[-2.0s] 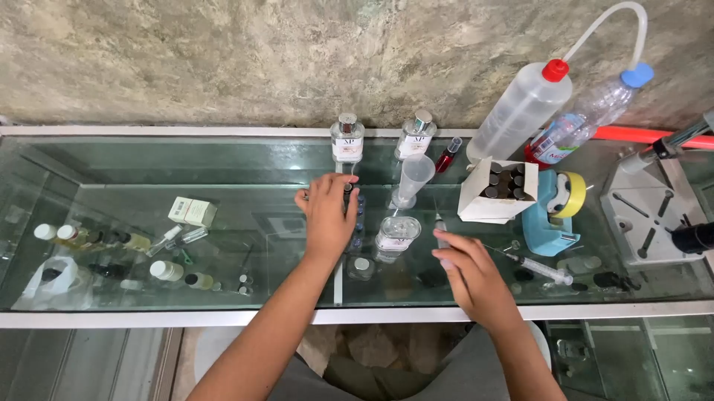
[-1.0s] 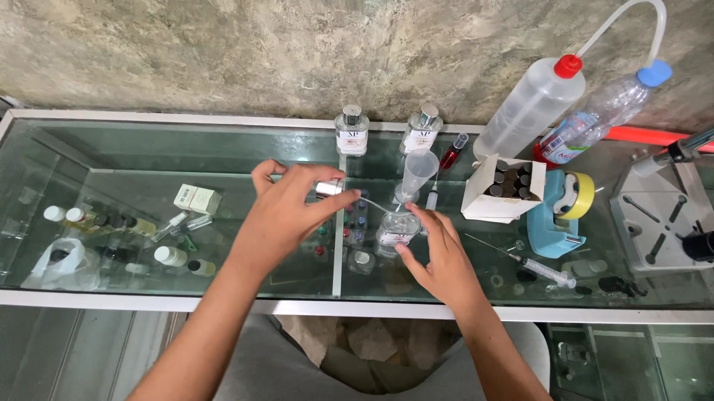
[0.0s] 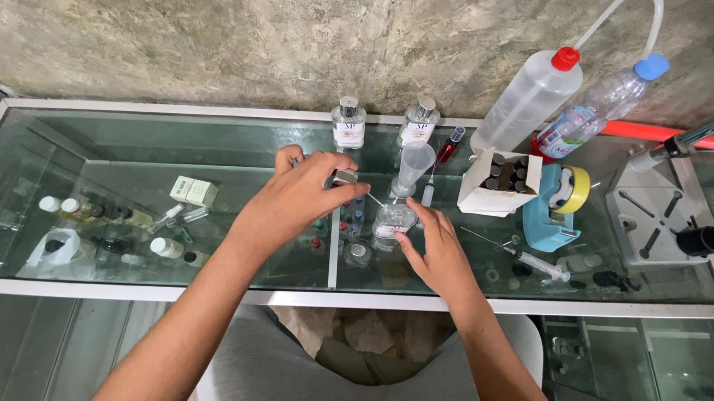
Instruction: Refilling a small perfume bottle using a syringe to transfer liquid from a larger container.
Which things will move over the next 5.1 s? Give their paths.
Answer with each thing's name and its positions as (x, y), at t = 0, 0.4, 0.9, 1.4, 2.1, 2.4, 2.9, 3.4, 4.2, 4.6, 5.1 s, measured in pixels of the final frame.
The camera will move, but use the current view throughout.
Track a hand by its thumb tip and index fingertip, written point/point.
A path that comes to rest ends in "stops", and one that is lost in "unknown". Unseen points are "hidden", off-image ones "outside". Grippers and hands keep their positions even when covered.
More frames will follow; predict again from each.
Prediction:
clear glass perfume bottle with white label: (394, 221) (397, 220) (395, 220) (395, 223) (393, 222) (394, 220) (396, 221) (371, 172) (388, 128) (383, 124) (383, 124)
silver spray cap with dip tube: (345, 178) (403, 212) (403, 213) (405, 216) (401, 212) (402, 211) (403, 211) (374, 150) (392, 103) stops
clear plastic conical measuring cup: (413, 168) (413, 168) (413, 168) (413, 168) (413, 168) (413, 168) (413, 168) (413, 168) (413, 168) (413, 168) (402, 154)
left hand: (338, 193)/(350, 188) (405, 224)/(411, 198) (402, 223)/(409, 217) (406, 218)/(412, 211) (406, 217)/(408, 211) (413, 217)/(405, 198) (397, 233)/(410, 204) (369, 178)/(378, 153) (385, 132)/(401, 77) (370, 192)/(379, 187) (399, 182)/(392, 162)
right hand: (399, 237)/(408, 201) (400, 239)/(413, 206) (402, 236)/(411, 206) (406, 237)/(409, 212) (403, 234)/(410, 219) (404, 229)/(405, 225) (400, 235)/(402, 214) (395, 238)/(402, 208) (415, 218)/(416, 204) (410, 228)/(415, 210) (410, 226)/(411, 217)

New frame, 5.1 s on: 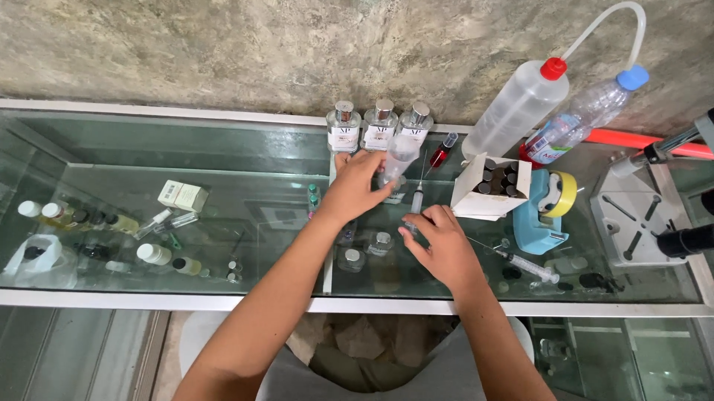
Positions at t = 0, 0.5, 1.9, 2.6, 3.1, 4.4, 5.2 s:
clear plastic syringe with needle: (416, 205) (414, 205) (422, 220) (432, 205) (436, 209) (435, 216) (430, 236)
left hand: (393, 187)/(387, 168) (381, 184)/(383, 157) (422, 195)/(438, 203) (444, 189)/(447, 218) (442, 196)/(449, 225) (446, 212)/(454, 240) (432, 219)/(445, 234)
right hand: (404, 231)/(406, 222) (402, 231)/(403, 221) (417, 252)/(429, 240) (424, 257)/(427, 248) (431, 259)/(433, 255) (431, 277)/(431, 271) (451, 268)/(455, 248)

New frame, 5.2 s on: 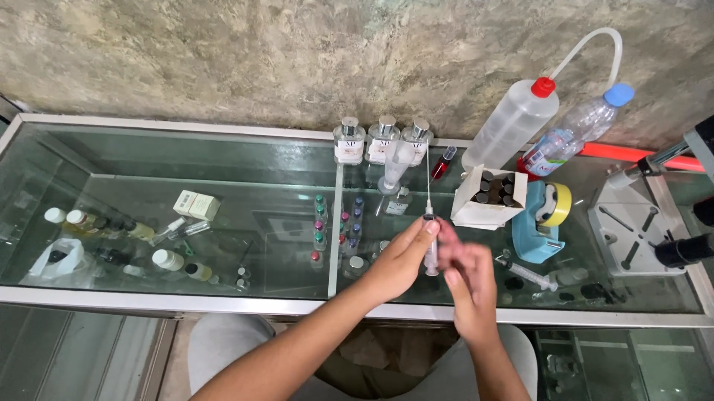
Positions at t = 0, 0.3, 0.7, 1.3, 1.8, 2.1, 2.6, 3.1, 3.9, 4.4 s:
clear plastic syringe with needle: (431, 242) (451, 216) (451, 219) (437, 225) (414, 219) stops
left hand: (432, 224)/(445, 240) (429, 217)/(434, 200) (366, 176)/(375, 164) (392, 190)/(389, 172) (388, 193)/(388, 175) (383, 192)/(381, 186) (378, 192)/(378, 190) stops
right hand: (450, 271)/(454, 253) (457, 226)/(454, 212) (457, 233)/(460, 221) (424, 231)/(432, 219) (403, 237)/(411, 220) (404, 236)/(420, 219) (406, 236)/(419, 221) (408, 236)/(418, 224) (410, 235)/(420, 226) (409, 235)/(420, 232)

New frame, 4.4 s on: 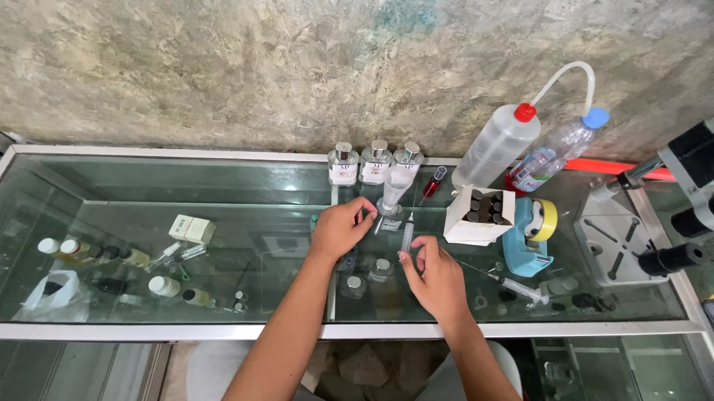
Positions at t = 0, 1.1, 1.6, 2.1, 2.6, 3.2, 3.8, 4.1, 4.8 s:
clear glass perfume bottle with white label: (406, 165) (406, 165) (406, 165) (406, 165) (406, 165) (406, 165) (444, 131) (421, 236) (377, 244)
silver spray cap with dip tube: (411, 149) (411, 149) (411, 149) (411, 149) (411, 149) (411, 149) (466, 114) (446, 198) (382, 238)
left hand: (372, 217)/(371, 214) (374, 215)/(373, 213) (374, 215)/(373, 214) (374, 215)/(373, 214) (374, 215)/(372, 214) (372, 216)/(369, 214) (370, 216)/(370, 214) (359, 205)/(363, 211) (396, 246)/(379, 233)
right hand: (404, 255)/(415, 251) (405, 254)/(415, 251) (404, 254)/(414, 252) (404, 254)/(416, 254) (406, 254)/(416, 255) (423, 178)/(418, 139) (443, 136)/(458, 106) (433, 218)/(419, 201) (382, 257)/(387, 236)

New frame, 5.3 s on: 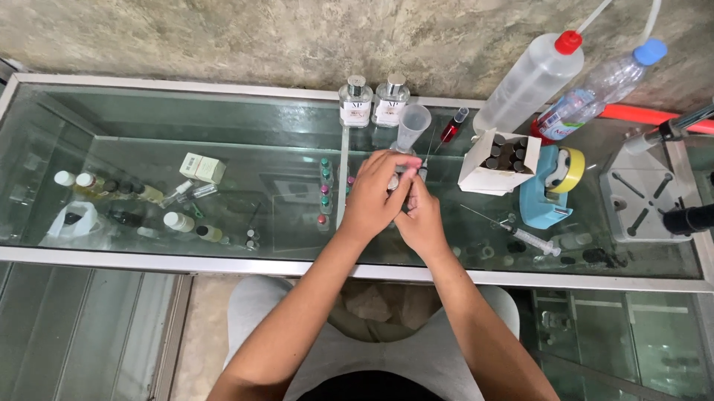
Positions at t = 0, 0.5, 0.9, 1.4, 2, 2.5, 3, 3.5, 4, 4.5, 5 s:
silver spray cap with dip tube: (403, 172) (402, 177) (401, 172) (296, 121) hidden hidden hidden hidden hidden (357, 148) (360, 136)
clear plastic syringe with needle: (423, 174) (423, 174) (423, 174) (423, 205) (487, 114) (428, 131) (528, 48) (493, 59) (501, 117) (471, 201) (441, 186)
left hand: (412, 172)/(417, 161) (412, 186)/(410, 167) (423, 176)/(404, 164) (304, 105)/(295, 109) (404, 207)/(382, 182) (406, 206)/(382, 181) (404, 206)/(380, 182) (402, 210)/(379, 182) (404, 209)/(382, 181) (370, 154)/(374, 137) (363, 143)/(371, 125)
right hand: (391, 201)/(397, 179) (413, 208)/(414, 170) (430, 212)/(412, 197) (416, 229)/(408, 219) (520, 104)/(504, 102) (440, 122)/(424, 142) (568, 35)/(518, 34) (510, 39)/(490, 40) (522, 107)/(500, 108) (482, 208)/(473, 185) (439, 203)/(438, 195)

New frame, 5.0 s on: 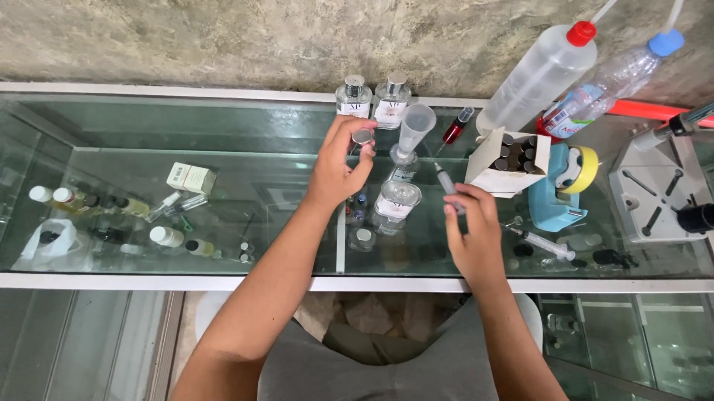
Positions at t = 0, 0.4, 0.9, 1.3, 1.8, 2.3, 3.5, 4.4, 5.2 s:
clear glass perfume bottle with white label: (397, 202) (397, 202) (398, 198) (402, 199) (401, 201) (402, 201) (399, 191) (400, 195) (489, 66)
silver spray cap with dip tube: (363, 137) (366, 132) (372, 141) (390, 169) (415, 194) (412, 192) (409, 182) (409, 185) (544, 41)
clear plastic syringe with needle: (450, 188) (433, 181) stops
left hand: (365, 144)/(374, 124) (377, 144)/(375, 112) (382, 150)/(377, 119) (403, 176)/(408, 151) (409, 192)/(422, 180) (412, 191)/(422, 182) (421, 192)/(412, 173) (366, 136)/(392, 146) (366, 133)/(382, 143)
right hand: (449, 207)/(448, 198) (418, 217)/(429, 188) (406, 216)/(417, 193) (408, 215)/(417, 194) (409, 214)/(417, 194) (411, 213)/(419, 194) (411, 210)/(421, 196) (409, 213)/(432, 177) (493, 79)/outside

